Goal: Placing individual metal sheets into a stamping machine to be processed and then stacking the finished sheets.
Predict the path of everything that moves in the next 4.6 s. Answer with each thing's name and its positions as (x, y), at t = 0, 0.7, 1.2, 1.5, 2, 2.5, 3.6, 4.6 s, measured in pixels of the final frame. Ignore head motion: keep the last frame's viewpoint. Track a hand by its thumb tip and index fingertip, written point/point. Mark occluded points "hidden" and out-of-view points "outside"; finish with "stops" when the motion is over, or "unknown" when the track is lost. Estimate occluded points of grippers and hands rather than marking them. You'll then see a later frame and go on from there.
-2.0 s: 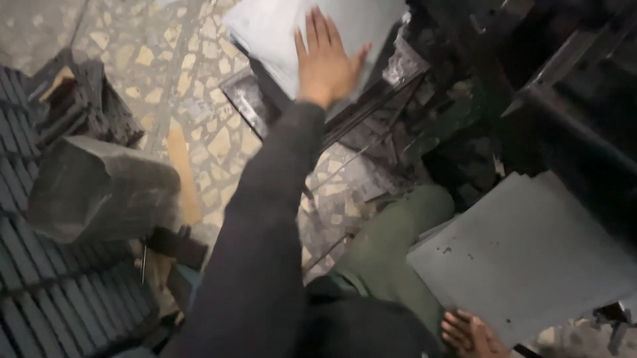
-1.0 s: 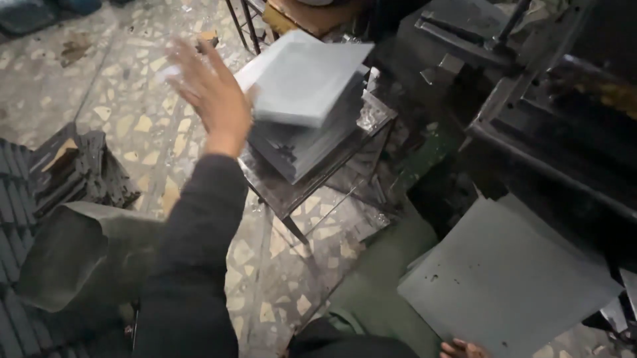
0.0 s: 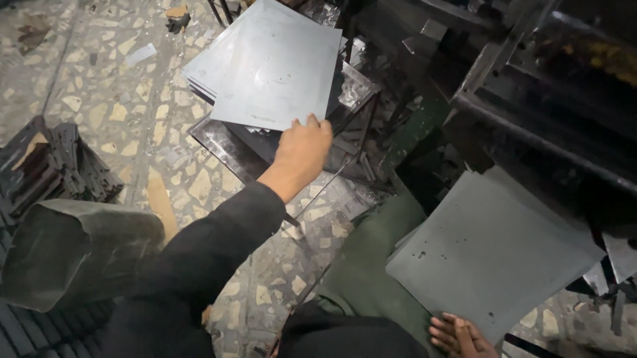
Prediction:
grey metal sheet: (279, 68) (268, 61) (271, 73) (270, 71) (269, 72) (264, 71) (247, 102) outside
left hand: (313, 139)/(315, 129) (321, 86)/(318, 51) (293, 131)/(301, 103) (291, 143)/(293, 134) (294, 145)/(296, 135) (295, 135)/(315, 96) (200, 132)/(194, 132) (475, 175)/(464, 170)
right hand: (461, 324)/(446, 318) (460, 324)/(446, 318) (459, 325)/(444, 319) (459, 324)/(444, 317) (458, 323)/(443, 318) (456, 323)/(441, 317) (446, 320)/(431, 316) (538, 249)/(517, 241)

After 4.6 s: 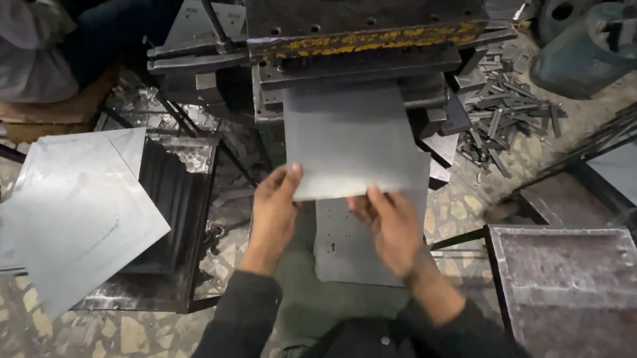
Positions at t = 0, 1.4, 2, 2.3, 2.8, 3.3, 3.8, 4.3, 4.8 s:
grey metal sheet: (348, 141) (371, 92) (370, 98) (371, 100) (391, 221) stops
grey metal sheet: (82, 224) (82, 224) (88, 217) (99, 217) (95, 219) (360, 152) (350, 98) (362, 96) (361, 97)
left hand: (297, 167)/(297, 165) (282, 138)/(291, 141) (73, 267)/(58, 288) (79, 263)/(85, 281) (55, 299)/(68, 302) (294, 192)/(304, 189) (299, 118)/(308, 122) (310, 114)/(322, 122) (199, 119)/(210, 124)
right hand: (373, 185)/(362, 189) (378, 104)/(381, 108) (376, 106)/(372, 107) (381, 105)/(375, 106) (401, 285)/(388, 300) (385, 211)/(376, 212) (367, 103)/(369, 108) (379, 100)/(383, 100) (380, 99)/(383, 103)

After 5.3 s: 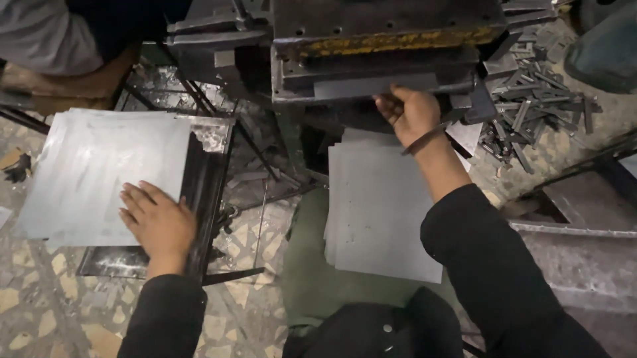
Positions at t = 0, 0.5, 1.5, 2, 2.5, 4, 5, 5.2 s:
grey metal sheet: (374, 85) (384, 185) (394, 210) (394, 210) (394, 210) hidden hidden hidden
grey metal sheet: (108, 179) (108, 176) (365, 81) (374, 83) (378, 82) (396, 207) stops
grey metal sheet: hidden hidden (110, 177) (110, 177) (110, 177) (150, 162) (377, 86) (375, 76)
left hand: (181, 199)/(138, 184) (138, 204)/(126, 194) (313, 100)/(321, 104) (322, 99)/(332, 105) (213, 119)/(222, 119) (148, 217)/(132, 193) (314, 119)/(325, 118) (316, 101)/(324, 105)
right hand: (397, 89)/(392, 88) (398, 244)/(389, 266) (386, 92)/(384, 94) (396, 86)/(397, 90) (400, 85)/(403, 88) (423, 272)/(411, 285) (395, 101)/(394, 106) (392, 84)/(393, 88)

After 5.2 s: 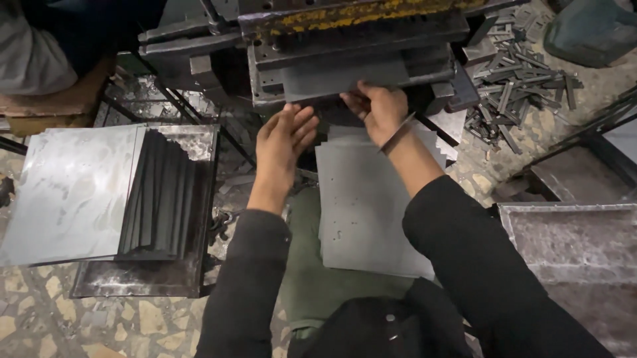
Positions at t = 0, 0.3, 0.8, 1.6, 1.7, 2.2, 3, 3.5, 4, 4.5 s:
grey metal sheet: (344, 76) (349, 74) (360, 71) (359, 75) (362, 76) (366, 203) stops
grey metal sheet: (70, 195) (70, 195) (70, 195) (70, 203) (78, 200) (48, 217) (345, 98) (335, 78) (352, 79) (347, 77)
left hand: (285, 105)/(295, 108) (294, 97)/(294, 100) (270, 112)/(280, 116) (152, 223)/(119, 217) (108, 223)/(77, 225) outside (292, 133)/(288, 127) (284, 104)/(291, 106) (301, 100)/(310, 105) (300, 102)/(312, 109)
right hand: (363, 82)/(365, 85) (369, 80)/(370, 85) (369, 84)/(374, 83) (376, 78)/(371, 78) (379, 82)/(372, 83) (388, 243)/(379, 262) (370, 115)/(367, 119) (357, 89)/(358, 91) (372, 87)/(372, 89) (373, 86)/(373, 88)

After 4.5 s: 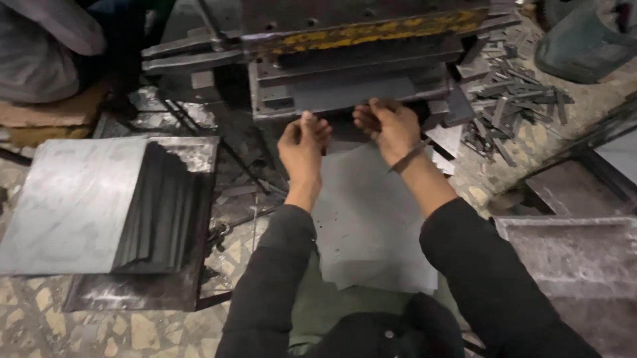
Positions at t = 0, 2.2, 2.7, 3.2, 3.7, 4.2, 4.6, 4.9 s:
grey metal sheet: (352, 92) (376, 229) stops
grey metal sheet: (74, 206) (214, 190) (341, 180) (359, 115) (364, 102) (362, 104) stops
left hand: (305, 114)/(316, 122) (114, 233)/(123, 225) (282, 208)/(295, 199) (301, 145)/(309, 151) (315, 127)/(319, 126) (305, 122)/(314, 124) (312, 122)/(316, 124) (299, 122)/(310, 122)
right hand: (376, 100)/(377, 101) (373, 272)/(364, 275) (375, 261)/(365, 254) (374, 140)/(379, 148) (376, 110)/(381, 111) (372, 113)/(377, 111) (377, 112)/(381, 110) (371, 104)/(373, 109)

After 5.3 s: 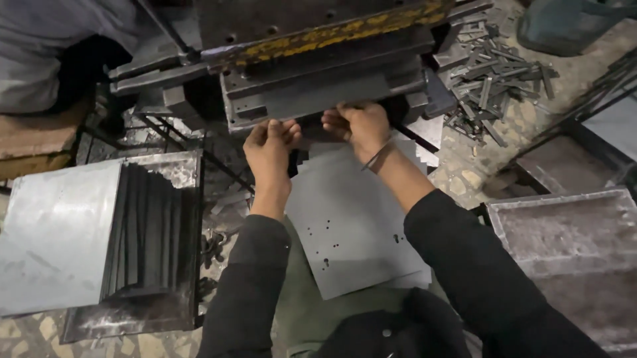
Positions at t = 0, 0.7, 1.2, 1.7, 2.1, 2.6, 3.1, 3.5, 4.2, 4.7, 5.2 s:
grey metal sheet: (326, 97) (317, 98) (329, 99) (328, 96) (331, 96) (348, 161) (353, 224) (368, 230) (368, 209) (368, 219) (362, 215)
stack of punched metal sheets: (358, 224) (358, 224) (358, 224) (358, 224) (358, 224) (358, 224) (354, 222) (370, 227) (371, 208) (369, 213) (361, 211)
left hand: (269, 123)/(278, 121) (260, 126)/(268, 125) (272, 124)/(282, 122) (273, 122)/(287, 127) (273, 121)/(288, 133) (233, 208)/(246, 206) (302, 199)/(305, 193) (328, 189)/(316, 180) (319, 172)/(314, 185) (292, 156)/(304, 168) (298, 172)/(293, 155)
right hand: (341, 102)/(341, 103) (329, 107)/(328, 108) (342, 104)/(344, 106) (342, 102)/(343, 105) (345, 99)/(346, 104) (384, 225)/(369, 237) (424, 247)/(414, 256) (412, 226)/(421, 221) (404, 196)/(412, 200) (414, 188)/(420, 193) (446, 187)/(437, 179)

